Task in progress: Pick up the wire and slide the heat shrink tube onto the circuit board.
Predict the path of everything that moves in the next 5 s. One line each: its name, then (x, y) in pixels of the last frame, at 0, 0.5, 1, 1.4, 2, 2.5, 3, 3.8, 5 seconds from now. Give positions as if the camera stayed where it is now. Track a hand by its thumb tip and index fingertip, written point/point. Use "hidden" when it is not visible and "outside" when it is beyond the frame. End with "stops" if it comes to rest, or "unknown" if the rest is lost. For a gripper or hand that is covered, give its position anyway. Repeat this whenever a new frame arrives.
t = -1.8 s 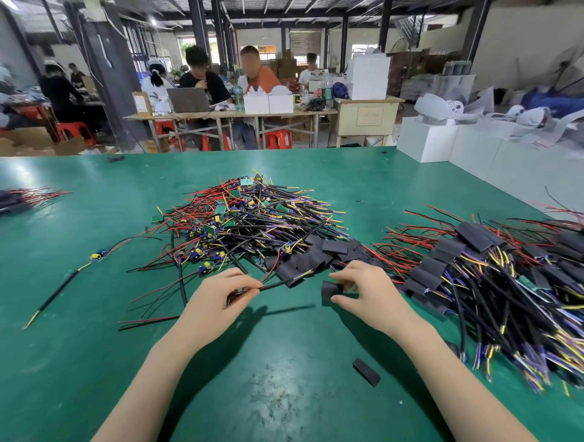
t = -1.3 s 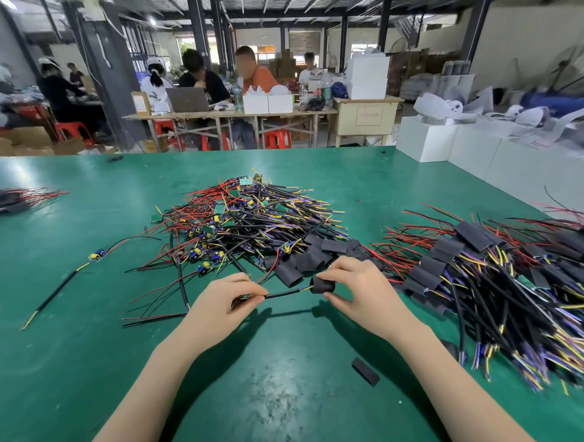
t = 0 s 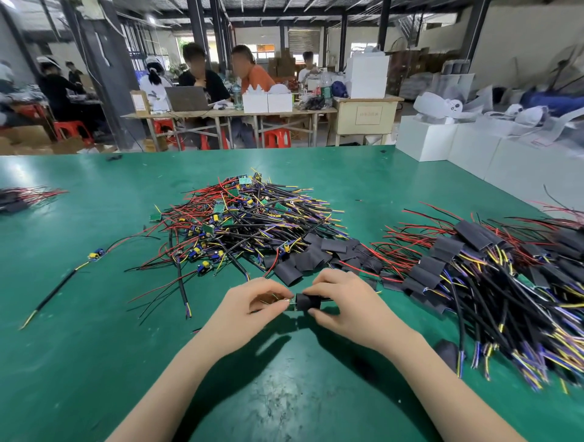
wire with small circuit board: (290, 302) (288, 305) (286, 305) (289, 304) (288, 303) (289, 303) (292, 310) (482, 224) (371, 291)
black heat shrink tube: (308, 302) (305, 307) (303, 305) (306, 303) (300, 303) (300, 302) (296, 309) (479, 221) (364, 286)
left hand: (284, 305)/(291, 298) (283, 310)/(285, 295) (288, 313)/(285, 295) (282, 313)/(281, 300) (282, 312)/(281, 301) (281, 310)/(282, 302) (281, 315)/(280, 308) (201, 277)/(201, 266) (190, 288)/(188, 282)
right hand: (308, 309)/(302, 296) (306, 315)/(298, 301) (305, 313)/(297, 300) (308, 313)/(298, 298) (299, 313)/(304, 303) (305, 304)/(303, 296) (299, 309)/(304, 303) (502, 234)/(500, 228) (413, 324)/(421, 324)

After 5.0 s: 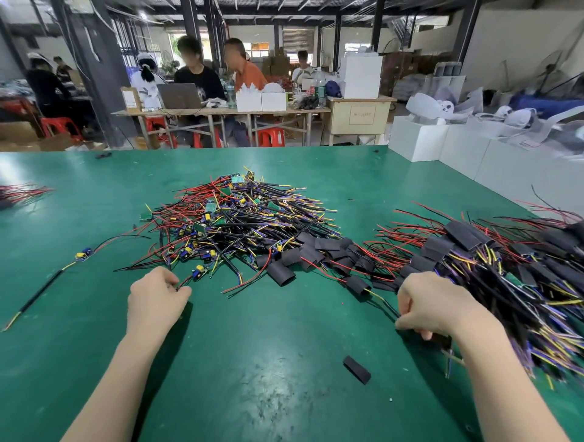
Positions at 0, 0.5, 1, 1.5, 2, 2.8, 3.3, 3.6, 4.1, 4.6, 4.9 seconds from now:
wire with small circuit board: (198, 271) (203, 277) (209, 281) (233, 298) (248, 302) (216, 296) (246, 294) (239, 291) (244, 299) (262, 321) (274, 317)
black heat shrink tube: (441, 341) (400, 333) (363, 326) (290, 303) (325, 310) (332, 301) (335, 283) (337, 282) (331, 297) (323, 308) (314, 310)
left hand: (181, 288)/(178, 282) (203, 283)/(190, 275) (202, 284)/(202, 292) (233, 308)/(249, 297) (257, 296)/(256, 298) (218, 296)/(220, 285) (258, 295)/(270, 293) (249, 292)/(262, 290) (256, 297)/(268, 297) (277, 334)/(271, 294) (265, 318)/(265, 318)
right hand: (405, 322)/(412, 322) (423, 356)/(433, 333) (384, 325)/(367, 325) (300, 319)/(286, 287) (320, 315)/(314, 293) (332, 307)/(325, 287) (338, 292)/(330, 277) (341, 291)/(331, 275) (338, 306)/(331, 296) (325, 317)/(317, 306) (318, 320)/(309, 297)

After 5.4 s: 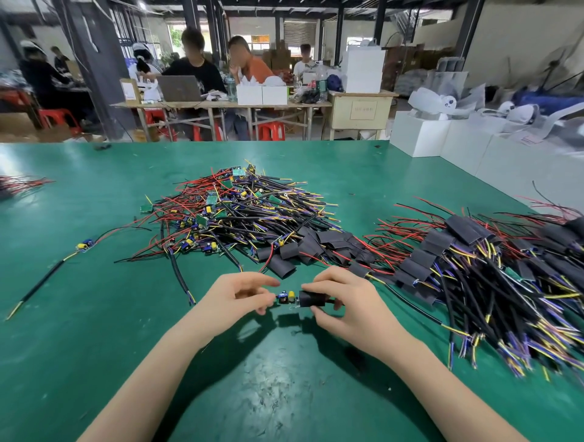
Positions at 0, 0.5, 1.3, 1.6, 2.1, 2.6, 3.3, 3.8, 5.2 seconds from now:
left hand: (271, 298)/(279, 288) (270, 301)/(275, 297) (274, 302)/(277, 295) (276, 300)/(280, 295) (278, 299)/(278, 296) (276, 302)/(275, 297) (278, 300)/(278, 297) (281, 302)/(282, 300) (286, 295)/(286, 292)
right hand: (312, 308)/(301, 290) (308, 312)/(300, 288) (308, 320)/(304, 297) (312, 315)/(303, 300) (313, 312)/(305, 296) (306, 316)/(301, 299) (309, 315)/(300, 300) (308, 316)/(299, 301) (302, 309)/(302, 267)

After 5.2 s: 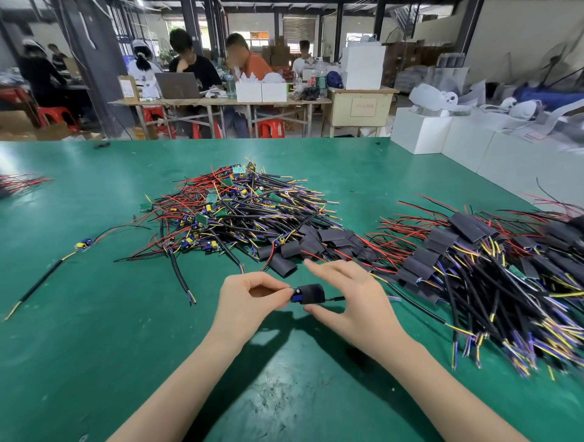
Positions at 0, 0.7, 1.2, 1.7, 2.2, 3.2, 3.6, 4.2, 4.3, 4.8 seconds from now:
left hand: (288, 295)/(288, 291) (283, 295)/(283, 293) (286, 293)/(286, 291) (298, 292)/(297, 292) (301, 305)/(301, 291) (305, 299)/(308, 280) (301, 298)/(307, 283) (299, 293)/(305, 283) (299, 292)/(307, 281) (300, 288)/(312, 280)
right hand: (305, 309)/(304, 266) (307, 301)/(310, 289) (303, 297)/(311, 286) (294, 314)/(297, 293) (296, 309)/(304, 304) (301, 307)/(314, 246) (299, 306)/(310, 253) (300, 301)/(302, 279) (301, 300)/(304, 277) (305, 295)/(309, 265)

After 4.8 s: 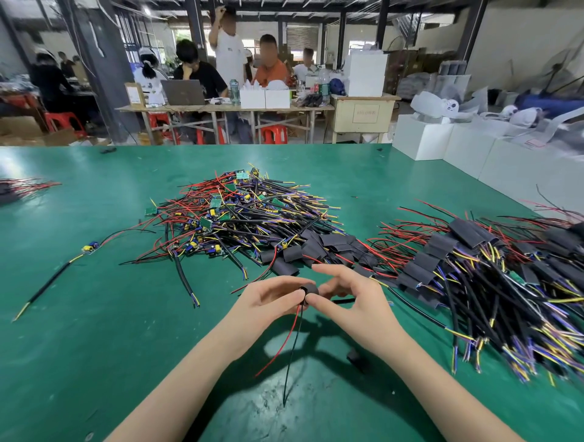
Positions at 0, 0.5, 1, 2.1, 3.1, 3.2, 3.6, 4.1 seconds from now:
black heat shrink tube: (310, 292) (308, 291) (302, 300) (312, 296) (307, 287) (306, 289) (308, 285) (308, 292)
left hand: (302, 291)/(313, 284) (297, 287)/(311, 281) (289, 296)/(299, 294) (303, 301)/(305, 299) (303, 302)/(297, 292) (302, 303)/(294, 294) (299, 294)/(295, 286) (292, 288)/(294, 288)
right hand: (307, 298)/(311, 269) (314, 294)/(307, 281) (312, 294)/(311, 284) (318, 286)/(319, 296) (314, 287)/(315, 283) (313, 288)/(314, 283) (317, 284)/(316, 277) (316, 288)/(309, 286)

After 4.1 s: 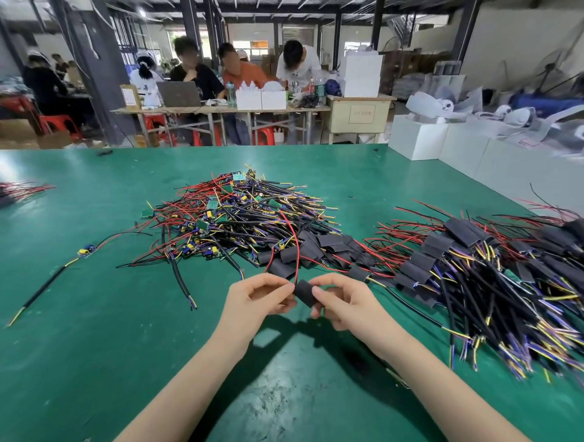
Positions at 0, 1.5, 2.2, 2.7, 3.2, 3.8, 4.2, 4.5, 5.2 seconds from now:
wire with small circuit board: (306, 293) (393, 292) stops
black heat shrink tube: (306, 293) (387, 288) stops
wire with small circuit board: (170, 254) (169, 258) (203, 266) (201, 264) (243, 289) (247, 296) (273, 308) (266, 320) (285, 301)
black heat shrink tube: (281, 270) (277, 266) (322, 292) (330, 290) (337, 269) (325, 290) (311, 304) (321, 297) (309, 306)
left hand: (289, 289)/(291, 289) (176, 284)/(192, 277) (224, 288)/(242, 275) (222, 255)/(228, 239) (264, 284)/(275, 275) (269, 295)/(279, 292) (293, 305)/(299, 305) (268, 333)/(267, 308) (280, 314)/(291, 297)
right hand: (313, 289)/(306, 287) (278, 275)/(289, 262) (328, 297)/(328, 282) (334, 297)/(327, 281) (345, 283)/(335, 268) (338, 302)/(325, 288) (321, 316)/(312, 302) (328, 309)/(322, 295) (315, 318)/(306, 305)

